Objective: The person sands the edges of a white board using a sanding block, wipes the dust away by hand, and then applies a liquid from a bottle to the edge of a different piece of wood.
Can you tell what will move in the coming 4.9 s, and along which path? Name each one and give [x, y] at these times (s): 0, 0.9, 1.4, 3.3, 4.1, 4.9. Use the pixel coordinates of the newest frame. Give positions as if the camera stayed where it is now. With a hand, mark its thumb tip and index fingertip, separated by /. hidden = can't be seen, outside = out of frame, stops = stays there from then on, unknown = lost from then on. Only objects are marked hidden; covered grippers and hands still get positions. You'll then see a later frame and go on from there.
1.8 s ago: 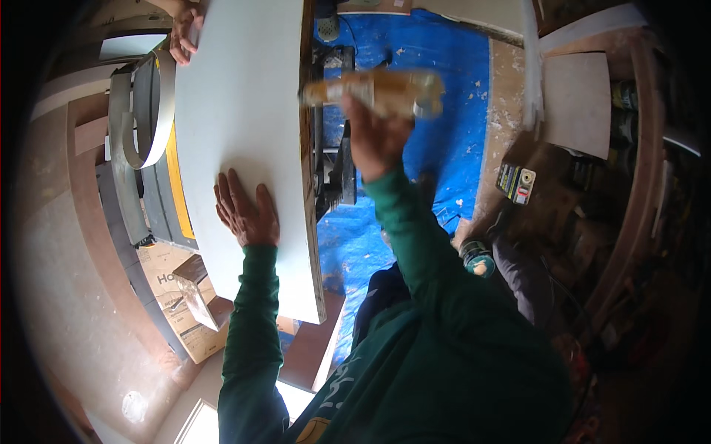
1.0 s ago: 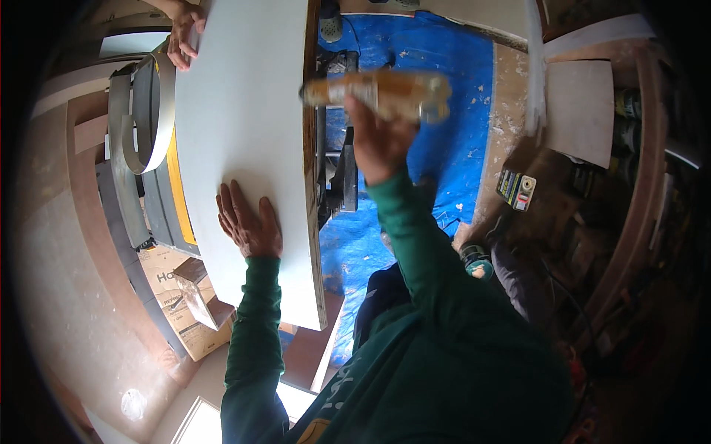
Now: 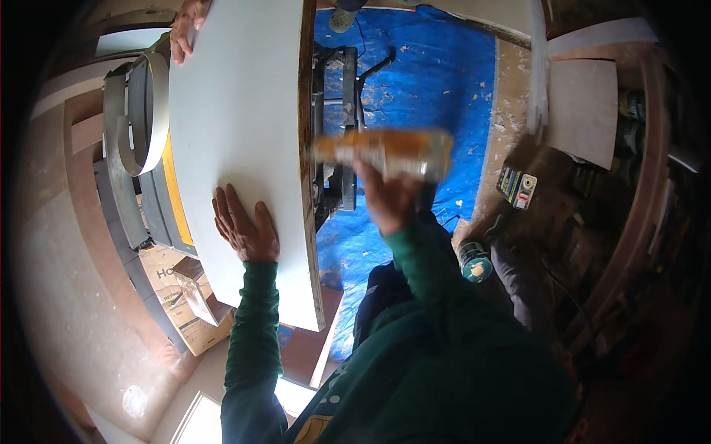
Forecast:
clear plastic bottle of amber glue: [383, 152] [356, 163] [455, 237] [356, 219] [346, 226] [352, 203]
left hand: [259, 204]/[227, 187] [243, 187]/[218, 174] [247, 157]/[223, 140] [248, 203]/[215, 188] unknown
right hand: [381, 166]/[377, 140] [323, 179]/[343, 151] [439, 235]/[465, 225] [333, 228]/[352, 200] [320, 225]/[345, 203] [317, 213]/[342, 189]

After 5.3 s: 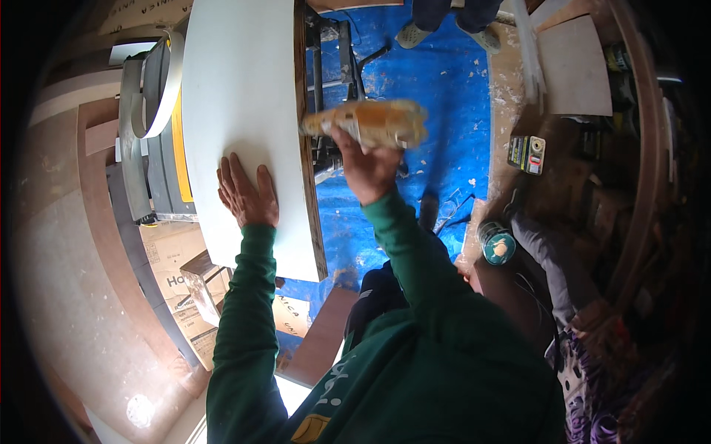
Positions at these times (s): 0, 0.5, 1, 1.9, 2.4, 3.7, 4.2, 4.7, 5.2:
clear plastic bottle of amber glue: [367, 122] [367, 86] [363, 132] [366, 121] [364, 65] [362, 48] [361, 40] [361, 44] [377, 139]
right hand: [333, 138]/[355, 110] [333, 112]/[353, 83] [328, 145]/[353, 115] [339, 127]/[363, 103] [330, 76]/[351, 56] [332, 56]/[349, 40] [336, 49]/[352, 36] [325, 62]/[345, 39] [343, 152]/[362, 131]

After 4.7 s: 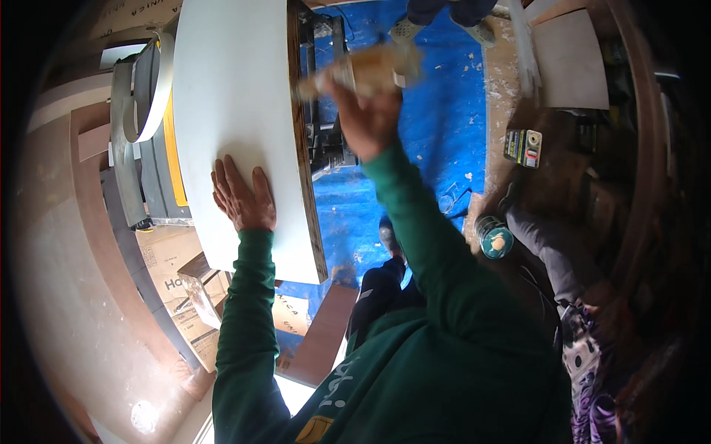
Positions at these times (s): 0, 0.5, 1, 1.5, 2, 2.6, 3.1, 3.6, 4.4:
clear plastic bottle of amber glue: [362, 72] [379, 178] [406, 270] [392, 310] [402, 315] [410, 326] [401, 334] [415, 332] [405, 329]
left hand: [257, 170]/[226, 156] [260, 163]/[226, 152] [261, 175]/[225, 162] [263, 179]/[227, 164] [260, 179]/[225, 162] [265, 187]/[227, 171] [268, 195]/[231, 179] [273, 205]/[236, 186] [283, 218]/[246, 199]
right hand: [322, 93]/[344, 66] [344, 193]/[364, 170] [378, 287]/[394, 265] [365, 317]/[388, 298] [378, 321]/[395, 303] [384, 332]/[400, 311] [379, 337]/[390, 322] [392, 338]/[410, 319] [376, 338]/[388, 318]

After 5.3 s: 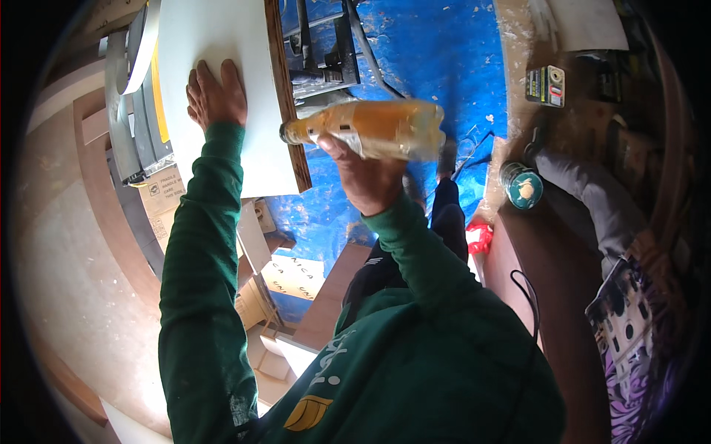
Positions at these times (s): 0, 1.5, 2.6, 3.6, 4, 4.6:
clear plastic bottle of amber glue: [367, 129] [367, 210] [365, 87] [357, 114] [349, 84] [352, 139]
left hand: [229, 64]/[201, 62] [226, 83]/[199, 76] [243, 85]/[212, 73] [241, 112]/[209, 106] [242, 115]/[210, 107] unknown
right hand: [321, 148]/[334, 125] [328, 220]/[322, 191] [320, 117]/[331, 91] [368, 114]/[347, 96] [323, 100]/[330, 76] [335, 146]/[341, 120]

